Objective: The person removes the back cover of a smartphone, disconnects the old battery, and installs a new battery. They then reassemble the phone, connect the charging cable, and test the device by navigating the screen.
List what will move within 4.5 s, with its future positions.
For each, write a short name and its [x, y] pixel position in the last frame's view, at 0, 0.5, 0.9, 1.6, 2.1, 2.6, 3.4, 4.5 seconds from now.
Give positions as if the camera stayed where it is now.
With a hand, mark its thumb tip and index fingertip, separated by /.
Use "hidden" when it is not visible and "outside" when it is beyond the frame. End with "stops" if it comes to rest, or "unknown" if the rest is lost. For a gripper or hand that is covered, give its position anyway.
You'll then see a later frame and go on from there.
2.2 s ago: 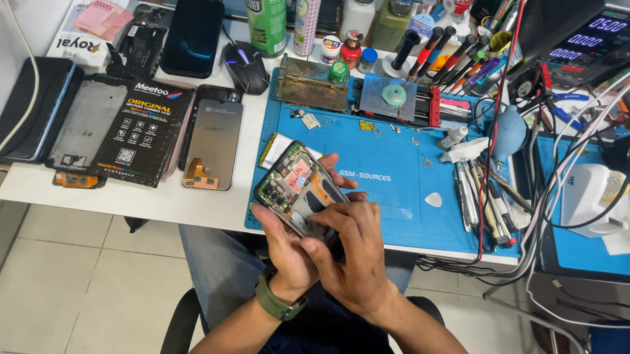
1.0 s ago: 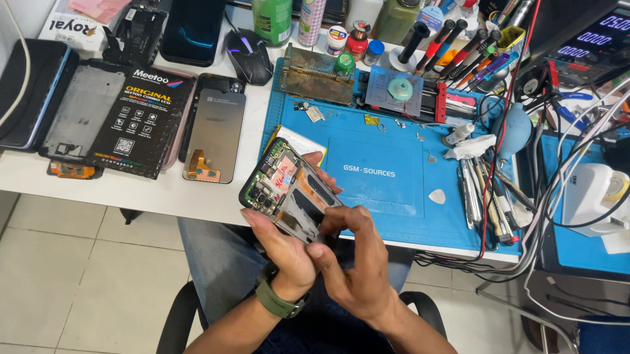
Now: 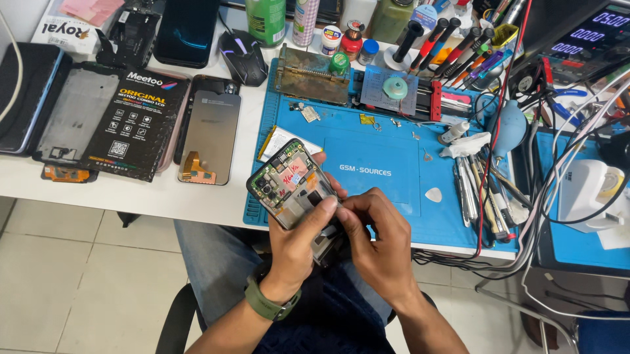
opened smartphone chassis: [300, 199] [301, 200] [304, 199] [302, 197] [335, 199] [351, 211] [327, 208] [381, 213]
left hand: [330, 203]/[321, 163] [327, 196]/[335, 195] [322, 190]/[327, 182] [290, 187]/[326, 178] [305, 196]/[327, 161] [296, 172]/[385, 168] [278, 185]/[344, 172] [327, 194]/[348, 162]
right hand: [343, 214]/[344, 218] [341, 216]/[347, 219] [340, 222]/[369, 194] [324, 270]/[354, 224] [348, 277]/[358, 225] [396, 251]/[344, 228] [328, 278]/[342, 215] [409, 236]/[396, 224]

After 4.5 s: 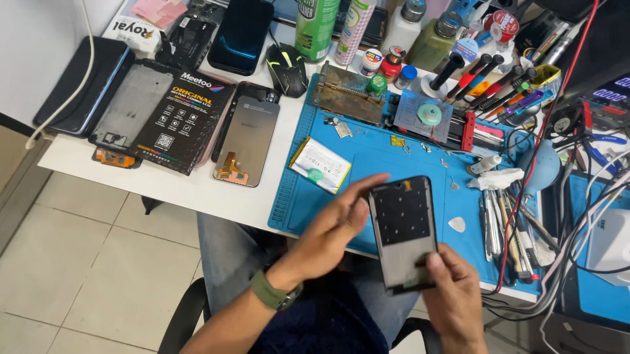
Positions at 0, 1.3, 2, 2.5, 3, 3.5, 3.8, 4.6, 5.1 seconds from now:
opened smartphone chassis: [405, 234] hidden [381, 213] stops
white phone battery with yellow edges: [320, 165] [356, 212] [354, 207] [360, 209] [335, 202] [332, 218] [323, 226] [407, 239] [395, 214]
left hand: [361, 208]/[381, 180] [339, 202]/[343, 204] [334, 202]/[338, 224] [358, 244]/[347, 266] [329, 215]/[328, 200] [343, 217]/[350, 202] [334, 222]/[336, 205] [370, 287]/[367, 254] [345, 238]/[340, 177]
right hand: [431, 261]/[418, 247] [371, 185]/[367, 197] [380, 178]/[371, 197] [388, 181]/[379, 201] [375, 204]/[357, 200] [345, 256]/[344, 256] [337, 272]/[334, 257] [415, 276]/[410, 252] [407, 247]/[396, 228]

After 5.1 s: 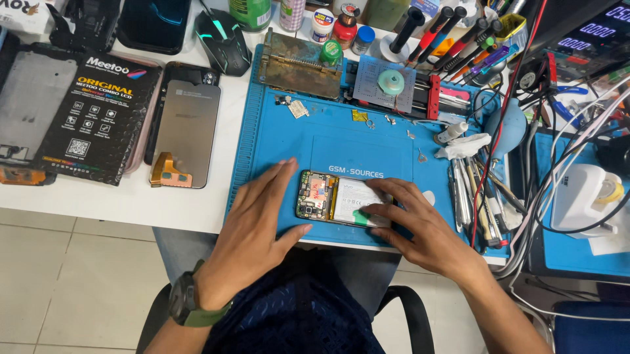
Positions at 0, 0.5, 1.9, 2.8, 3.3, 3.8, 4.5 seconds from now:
left hand: [310, 234]/[295, 170] [314, 228]/[298, 158] [326, 218]/[323, 212] [322, 220]/[319, 221] [321, 221]/[320, 215] [352, 239]/[342, 214] [273, 185]/[258, 165]
right hand: [375, 236]/[363, 217] [372, 233]/[359, 216] [367, 230]/[364, 205] [387, 241]/[384, 217] [364, 229]/[364, 206] [376, 228]/[373, 205] [360, 231]/[366, 178]

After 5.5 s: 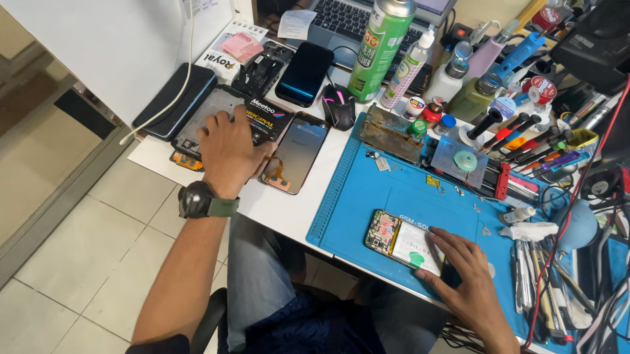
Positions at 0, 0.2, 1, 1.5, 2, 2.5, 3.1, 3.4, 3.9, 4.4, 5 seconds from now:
black Meetoo LCD package: [252, 133] [251, 131] [336, 232] [337, 219] [262, 129] [255, 138] stops
new Meetoo LCD screen with orange flex cable: hidden hidden hidden hidden [450, 169] [410, 190] [428, 192] [431, 210] [414, 216] [374, 211] [391, 216]
left hand: [274, 149]/[242, 117] [274, 156]/[240, 117] [324, 253]/[341, 212] [321, 249]/[330, 196] [296, 166]/[273, 104] [409, 213]/[411, 175] [437, 182]/[444, 160] [434, 220]/[439, 182] [412, 216]/[415, 188] [384, 197]/[434, 205] [381, 218]/[381, 211]
right hand: [421, 278]/[429, 238] [421, 276]/[429, 236] [382, 247]/[379, 243] [397, 216]/[394, 219] [504, 157]/[496, 155] [461, 178]/[445, 161] [422, 250]/[430, 237] [421, 267]/[430, 255] [406, 278]/[416, 271] [411, 280]/[399, 277] [399, 300]/[432, 263]

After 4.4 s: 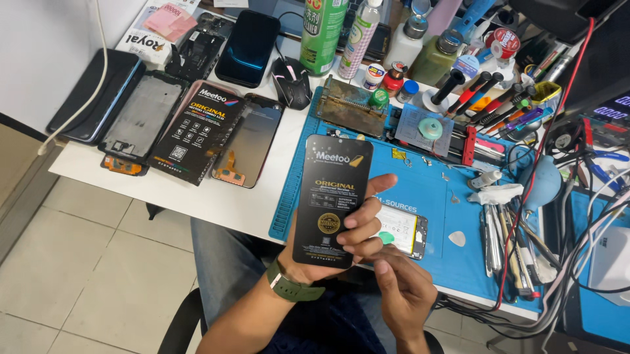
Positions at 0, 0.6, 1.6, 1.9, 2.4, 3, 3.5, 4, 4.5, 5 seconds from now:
new Meetoo LCD screen with orange flex cable: [332, 201] [354, 201] [423, 213] [414, 211] [399, 224] [405, 224] [400, 220] stops
left hand: [341, 184]/[395, 186] [343, 205]/[344, 197] [337, 242]/[343, 171] [357, 220]/[371, 213] [353, 223]/[355, 207] [341, 222]/[343, 210] [362, 288]/[361, 263] [358, 287]/[362, 263] [356, 291]/[360, 263] [360, 297]/[360, 263]
right hand: [380, 267]/[368, 263] [370, 288]/[401, 244] [400, 254]/[424, 190] [392, 256]/[411, 187] [392, 259]/[393, 199] [353, 223]/[355, 221] [349, 229]/[344, 222] [348, 228]/[341, 219] [354, 229]/[345, 222] [349, 228]/[342, 219]

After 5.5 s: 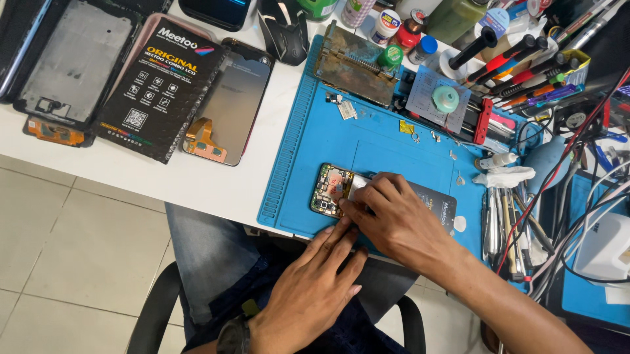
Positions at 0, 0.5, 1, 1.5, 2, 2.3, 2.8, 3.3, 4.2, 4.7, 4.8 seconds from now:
new Meetoo LCD screen with orange flex cable: [411, 206] [410, 205] [408, 204] [409, 205] [401, 198] [402, 198] [413, 203] [418, 206] [426, 211] stops
left hand: [361, 291]/[364, 255] [363, 291]/[364, 255] [363, 290]/[366, 256] [363, 290]/[366, 255] [364, 294]/[367, 258] [366, 293]/[368, 258] [366, 293]/[368, 259] [366, 294]/[368, 259] outside outside outside
right hand: [351, 217]/[346, 207] [354, 219]/[344, 208] [363, 207]/[348, 203] [352, 226]/[346, 194] [363, 207]/[345, 193] [367, 213]/[347, 199] [343, 234]/[352, 200] [357, 229]/[348, 200] stops

